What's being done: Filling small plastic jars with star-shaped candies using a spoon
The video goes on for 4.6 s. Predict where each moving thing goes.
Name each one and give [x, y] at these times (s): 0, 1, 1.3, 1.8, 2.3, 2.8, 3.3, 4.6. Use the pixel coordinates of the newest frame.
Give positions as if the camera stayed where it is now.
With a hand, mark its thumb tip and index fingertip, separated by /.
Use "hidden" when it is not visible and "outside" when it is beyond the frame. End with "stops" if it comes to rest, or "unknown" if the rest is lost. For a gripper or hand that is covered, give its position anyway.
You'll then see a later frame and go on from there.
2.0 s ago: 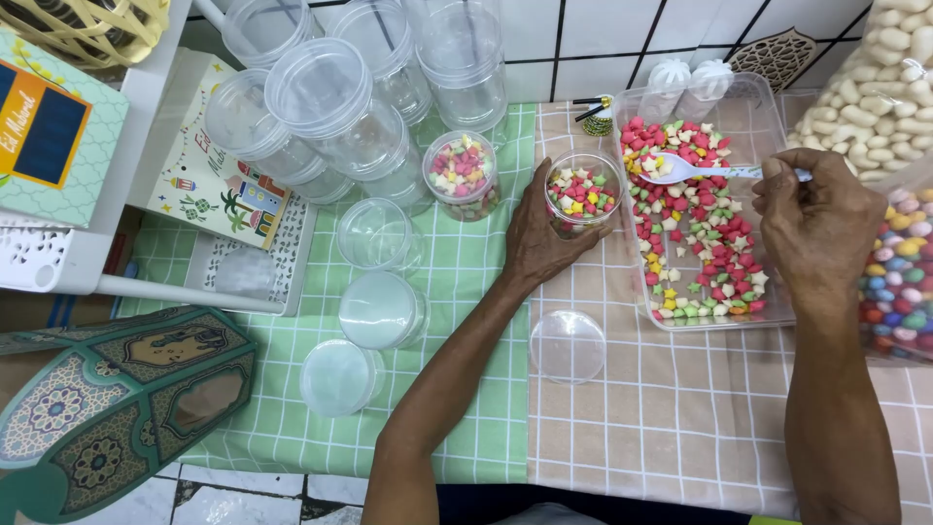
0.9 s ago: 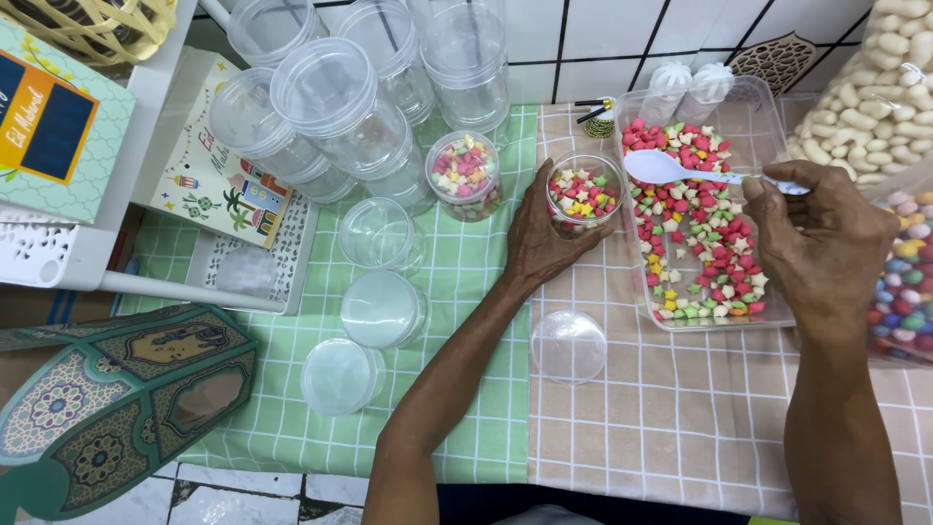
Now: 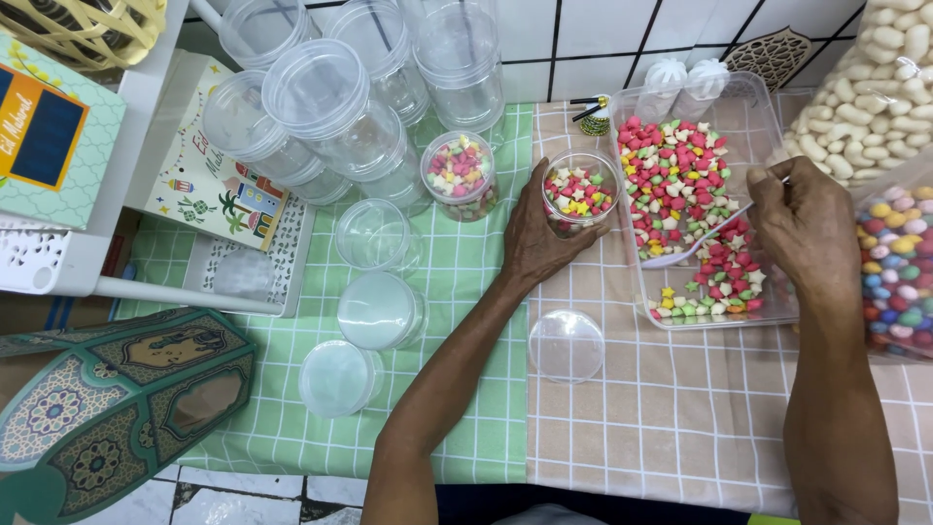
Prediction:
white plastic spoon with patterned handle: [714, 230] [730, 164] [731, 164] [712, 159] [714, 168] [714, 161] [711, 234] [726, 166]
right hand: [758, 169]/[758, 194] [786, 147]/[784, 153] [784, 147]/[782, 154] [777, 158]/[775, 159] [779, 167]/[779, 161] [764, 162]/[776, 161] [757, 171]/[763, 194] [769, 152]/[778, 159]

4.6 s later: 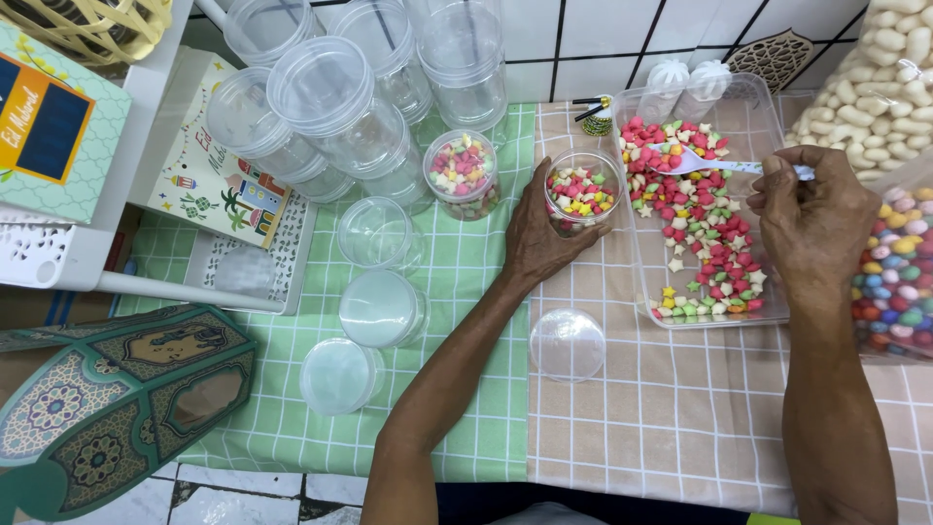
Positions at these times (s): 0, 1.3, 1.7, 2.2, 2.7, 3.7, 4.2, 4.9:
white plastic spoon with patterned handle: [729, 166] [726, 168] [698, 183] [716, 233] [706, 199] [717, 160] [661, 174] [741, 169]
right hand: [772, 153]/[780, 160] [766, 163]/[790, 165] [745, 166]/[767, 161] [771, 168]/[769, 196] [736, 173]/[739, 182] [770, 153]/[771, 155] [697, 197]/[701, 188] [768, 160]/[791, 166]

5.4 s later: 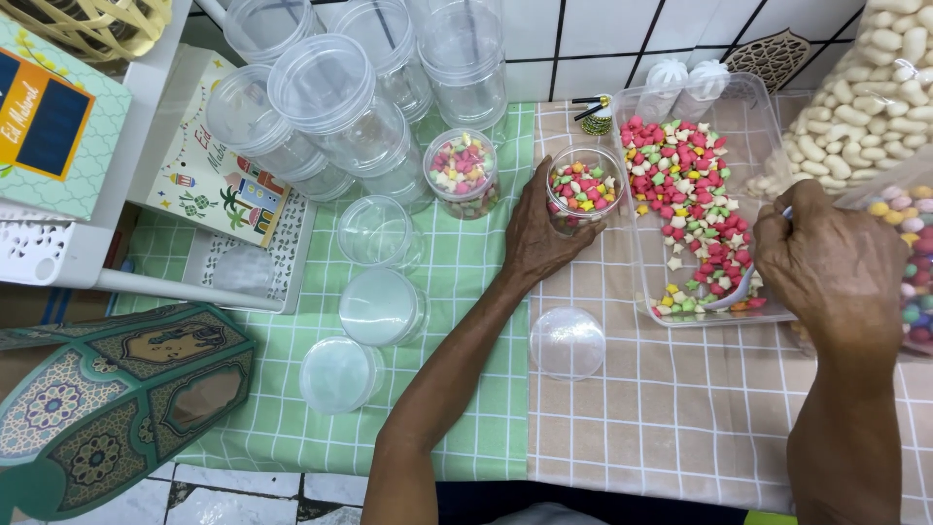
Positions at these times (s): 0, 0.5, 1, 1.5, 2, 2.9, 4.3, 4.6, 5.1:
white plastic spoon with patterned handle: [749, 273] [755, 257] [739, 186] [737, 164] [690, 171] [710, 243] [720, 191] [718, 190] [721, 180]
right hand: [784, 212]/[803, 221] [791, 205]/[811, 218] [783, 157]/[793, 169] [797, 148]/[800, 159] [744, 172]/[750, 174] [756, 196]/[754, 202] [774, 196]/[772, 188] [771, 192]/[783, 180] [778, 200]/[776, 196]

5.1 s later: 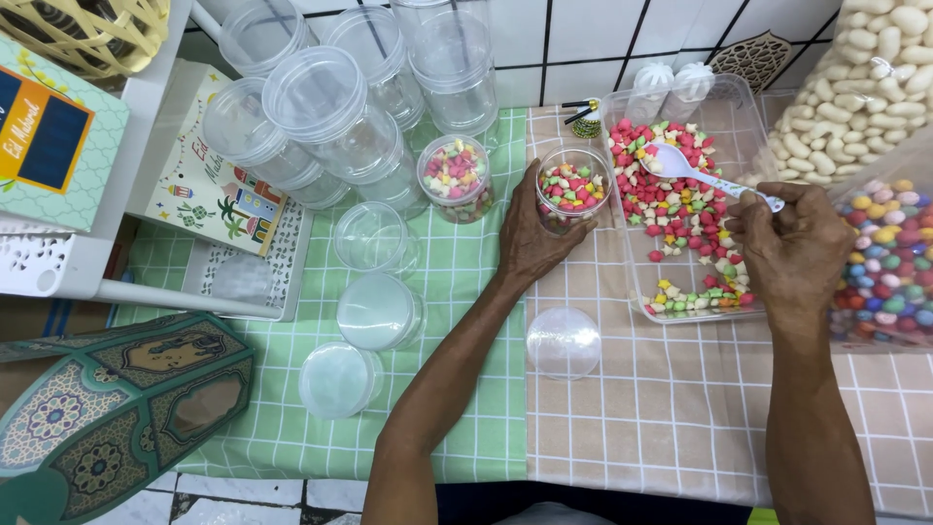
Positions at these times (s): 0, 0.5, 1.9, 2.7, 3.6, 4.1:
white plastic spoon with patterned handle: [709, 179] [704, 180] [696, 188] [674, 175] [707, 184] [698, 188]
right hand: [764, 198]/[762, 194] [758, 188]/[762, 189] [724, 222]/[712, 191] [718, 213]/[708, 185] [728, 235]/[716, 201] [712, 217]/[701, 204]

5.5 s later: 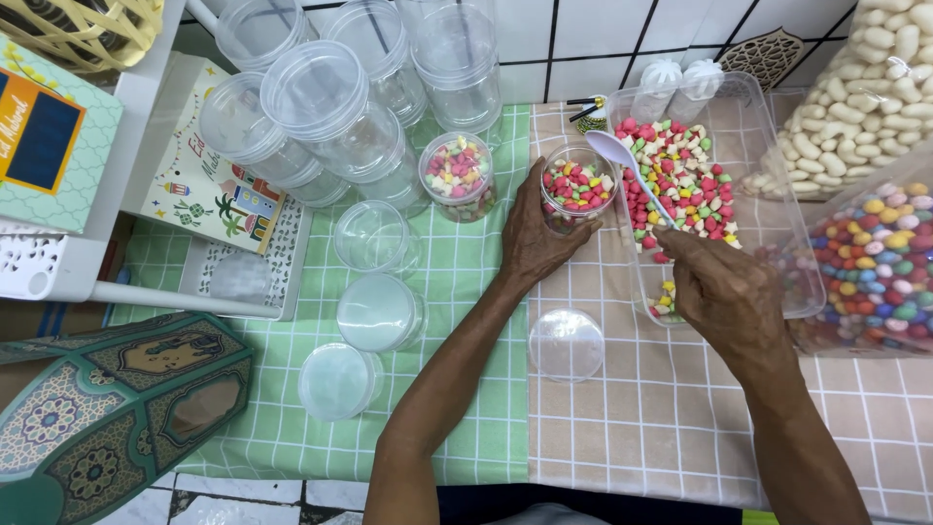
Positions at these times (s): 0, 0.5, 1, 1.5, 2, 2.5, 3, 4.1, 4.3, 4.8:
white plastic spoon with patterned handle: [643, 184] [727, 189] [708, 185] [712, 177] [655, 178] [735, 185] [701, 187] [684, 174] [650, 186] [727, 197]
right hand: [696, 253]/[662, 232] [736, 238]/[723, 229] [727, 221]/[712, 207] [742, 214]/[727, 199] [699, 238]/[681, 219] [749, 239]/[730, 225] [722, 228]/[704, 216] [723, 221]/[710, 208] [694, 244]/[670, 227] [734, 240]/[718, 225]

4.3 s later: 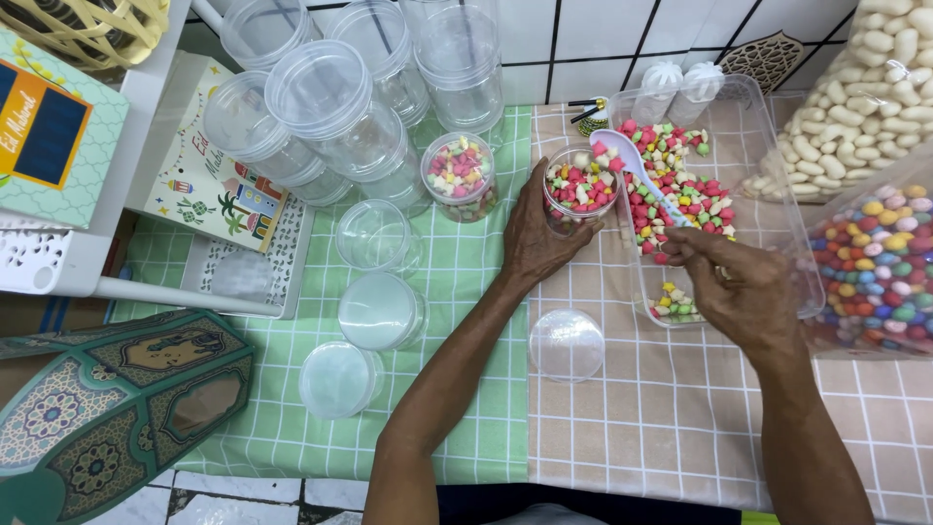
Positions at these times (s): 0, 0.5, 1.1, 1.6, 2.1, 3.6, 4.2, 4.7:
white plastic spoon with patterned handle: [652, 187] [728, 198] [696, 187] [733, 192] [690, 193] [732, 178] [698, 198] [699, 183]
right hand: [695, 245]/[672, 228] [735, 241]/[720, 227] [728, 219]/[715, 210] [747, 237]/[733, 217] [721, 228]/[705, 217] [744, 238]/[726, 213] [727, 242]/[699, 228] [733, 220]/[719, 211]

